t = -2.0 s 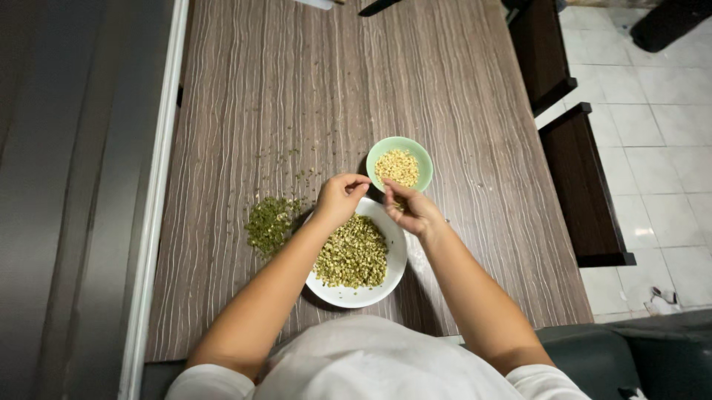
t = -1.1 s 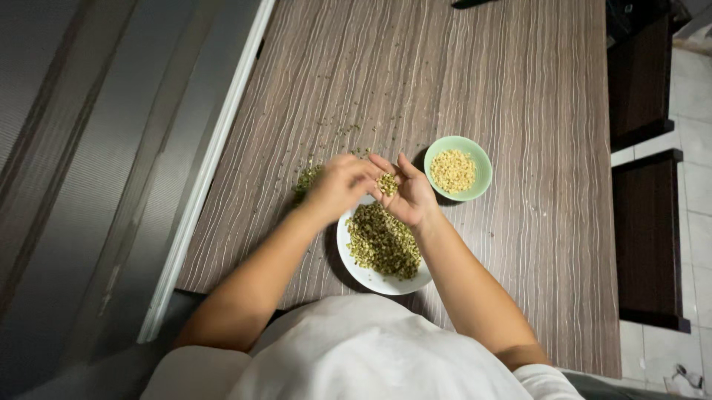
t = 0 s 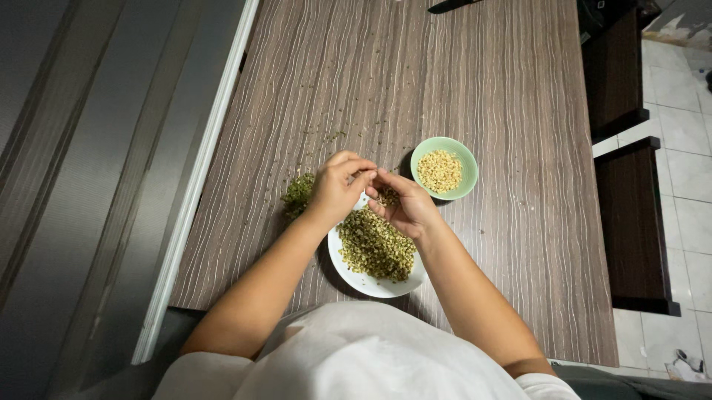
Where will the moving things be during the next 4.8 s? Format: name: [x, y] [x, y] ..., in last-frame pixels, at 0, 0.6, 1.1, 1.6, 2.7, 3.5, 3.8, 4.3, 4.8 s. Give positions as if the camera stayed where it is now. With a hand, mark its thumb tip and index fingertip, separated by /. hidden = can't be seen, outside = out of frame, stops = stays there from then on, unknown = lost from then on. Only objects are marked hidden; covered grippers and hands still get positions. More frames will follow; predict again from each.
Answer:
handful of sprouted mung beans: [387, 196] [400, 193] [409, 191] [433, 189] [376, 194] [418, 183] [422, 188] [392, 188] [396, 196]
left hand: [372, 175]/[373, 167] [388, 169]/[388, 166] [391, 171]/[390, 168] [362, 177]/[363, 170] [369, 182]/[371, 177] [348, 164]/[347, 161] [327, 187]/[328, 181] [379, 185]/[381, 179] [372, 166]/[376, 164]
right hand: [384, 171]/[376, 176] [401, 166]/[392, 173] [409, 165]/[401, 172] [439, 165]/[432, 166] [397, 159]/[363, 170] [426, 155]/[418, 156] [442, 162]/[412, 162] [424, 152]/[375, 160] [396, 172]/[382, 170]

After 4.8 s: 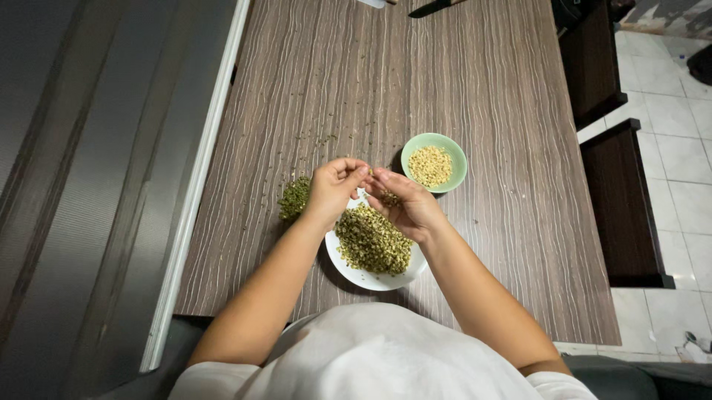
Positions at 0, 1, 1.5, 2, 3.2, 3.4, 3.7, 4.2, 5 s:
handful of sprouted mung beans: [389, 199] [436, 183] [404, 176] hidden hidden hidden hidden [452, 186] [392, 184]
left hand: [364, 171]/[368, 168] [336, 200]/[329, 192] [401, 194]/[407, 186] [398, 182]/[395, 181] [377, 162]/[379, 170] [387, 159]/[388, 168] [405, 148]/[407, 156] [447, 148]/[451, 146] [397, 170]/[399, 165]
right hand: [388, 175]/[374, 174] [451, 161]/[424, 161] [446, 152]/[388, 159] [438, 152]/[385, 159] [389, 163]/[385, 160] [398, 156]/[394, 160] [429, 157]/[425, 165] [459, 173]/[452, 171] [430, 144]/[387, 158]

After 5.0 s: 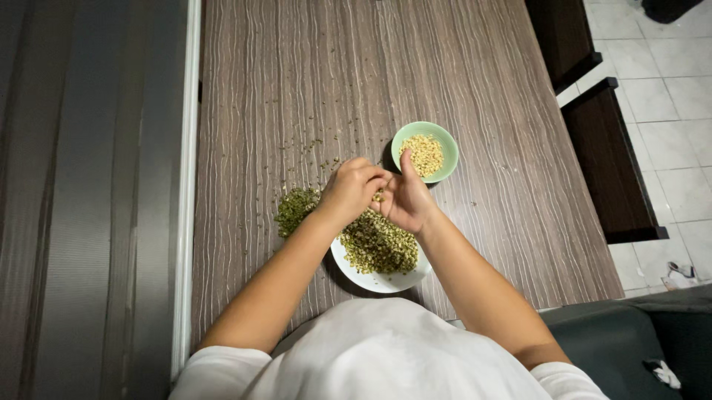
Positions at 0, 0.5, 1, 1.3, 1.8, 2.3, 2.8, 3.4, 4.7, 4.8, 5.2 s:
handful of sprouted mung beans: [378, 196] [381, 191] [384, 191] [383, 198] [379, 193] [398, 212] [399, 198] [367, 199] [374, 205] [375, 206] [413, 192]
left hand: [382, 181]/[382, 175] [363, 179]/[367, 177] [368, 174]/[373, 173] [363, 175]/[365, 172] [351, 177]/[354, 172] [418, 139]/[417, 134] [394, 179]/[397, 173] [362, 212]/[359, 206] [351, 189]/[351, 183] [354, 191]/[353, 186] [345, 194]/[343, 190]
right hand: [411, 150]/[370, 170] [421, 153]/[369, 171] [392, 162]/[370, 172] [374, 175]/[367, 180] [375, 173]/[371, 178] [393, 194]/[388, 198] [405, 177]/[394, 179] [389, 163]/[349, 179] [370, 181]/[360, 188] [370, 183]/[362, 190] [408, 157]/[398, 166]

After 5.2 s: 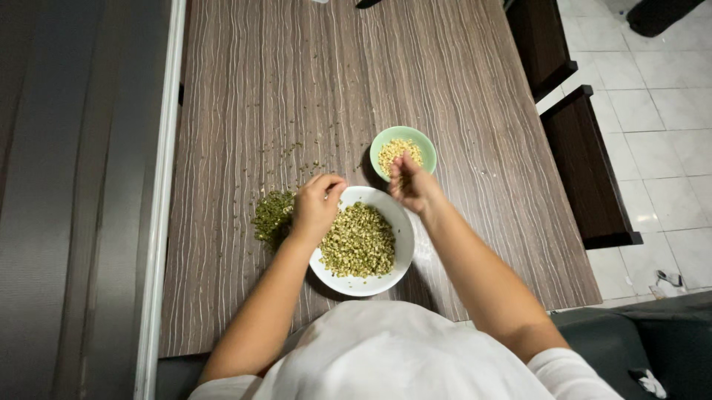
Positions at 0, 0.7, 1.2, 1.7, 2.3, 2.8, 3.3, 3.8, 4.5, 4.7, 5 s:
handful of sprouted mung beans: [408, 188] [349, 195] [345, 185] [356, 199] [369, 208] [401, 207] [347, 192] [355, 185] [369, 196] stops
left hand: [343, 186]/[341, 182] [301, 216]/[303, 197] [347, 201]/[342, 194] [335, 177]/[338, 172] [343, 160]/[345, 155] [402, 157]/[402, 153] [298, 184]/[300, 179] [345, 196]/[346, 187] [350, 179]/[356, 167] [355, 177]/[359, 168] [363, 179]/[360, 170]
right hand: [404, 153]/[394, 162] [365, 160]/[331, 175] [369, 153]/[332, 169] [350, 173]/[340, 179] [361, 190]/[356, 193] [397, 186]/[391, 189] [362, 159]/[330, 174] [380, 155]/[343, 164] [365, 173]/[357, 179] [369, 172]/[362, 179] [374, 171]/[366, 178]

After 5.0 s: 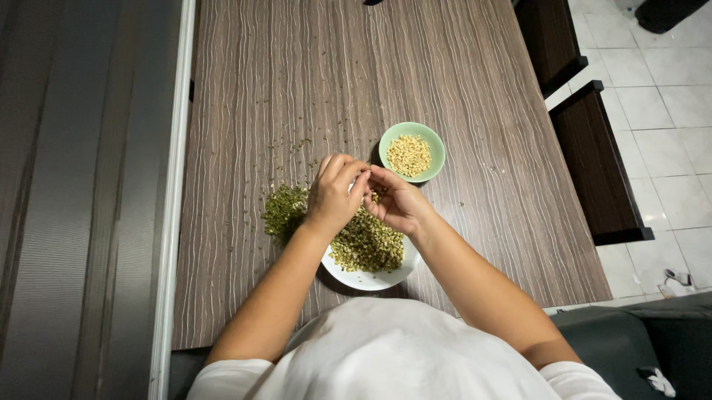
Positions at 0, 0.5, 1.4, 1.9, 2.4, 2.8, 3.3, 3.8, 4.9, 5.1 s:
handful of sprouted mung beans: [377, 194] [414, 167] [361, 178] [367, 193] [435, 164] [390, 162] [370, 180] [400, 176] [428, 171] [432, 172]
left hand: [367, 175]/[364, 166] [331, 179]/[325, 180] [356, 191]/[358, 184] [349, 172]/[354, 165] [330, 179]/[330, 172] [308, 194]/[320, 172] [360, 185]/[360, 177] [383, 176]/[382, 171] [418, 145]/[421, 141] [418, 149]/[423, 142]
right hand: [378, 167]/[369, 174] [409, 149]/[407, 148] [400, 140]/[350, 158] [364, 169]/[354, 174] [433, 137]/[428, 143] [420, 128]/[377, 135] [397, 146]/[357, 158] [426, 150]/[391, 151] [433, 150]/[419, 152] [430, 147]/[422, 150]

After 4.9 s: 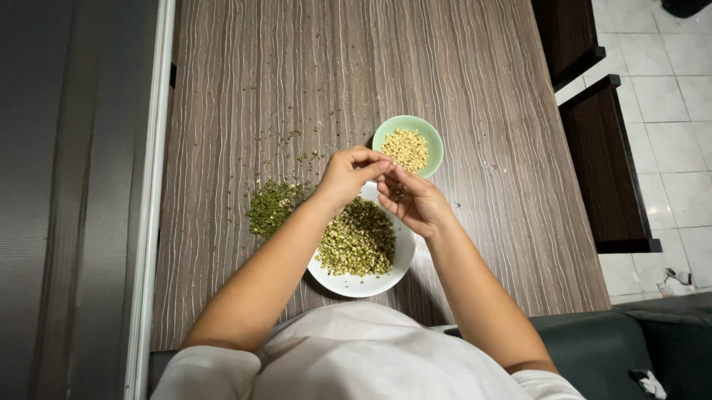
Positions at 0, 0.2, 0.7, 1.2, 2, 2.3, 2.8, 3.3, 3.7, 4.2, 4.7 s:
handful of sprouted mung beans: [397, 191] [401, 192] [415, 188] [416, 183] [405, 187] [408, 183] [410, 177] [411, 181] [357, 186] [357, 204] [393, 194]
left hand: [386, 165]/[390, 160] [386, 168]/[392, 161] [399, 166]/[404, 160] [408, 148]/[413, 139] [385, 155]/[391, 150] [392, 160]/[399, 155] [393, 153]/[400, 149] [412, 166]/[413, 159] [349, 185]/[354, 177] [336, 184]/[341, 178] [375, 174]/[379, 168]
right hand: [402, 170]/[389, 171] [399, 167]/[391, 168] [413, 165]/[406, 168] [427, 167]/[421, 170] [403, 167]/[394, 163] [402, 160]/[400, 163] [413, 156]/[406, 161] [418, 164]/[406, 160] [374, 154]/[340, 162] [355, 184]/[344, 185] [391, 173]/[382, 176]

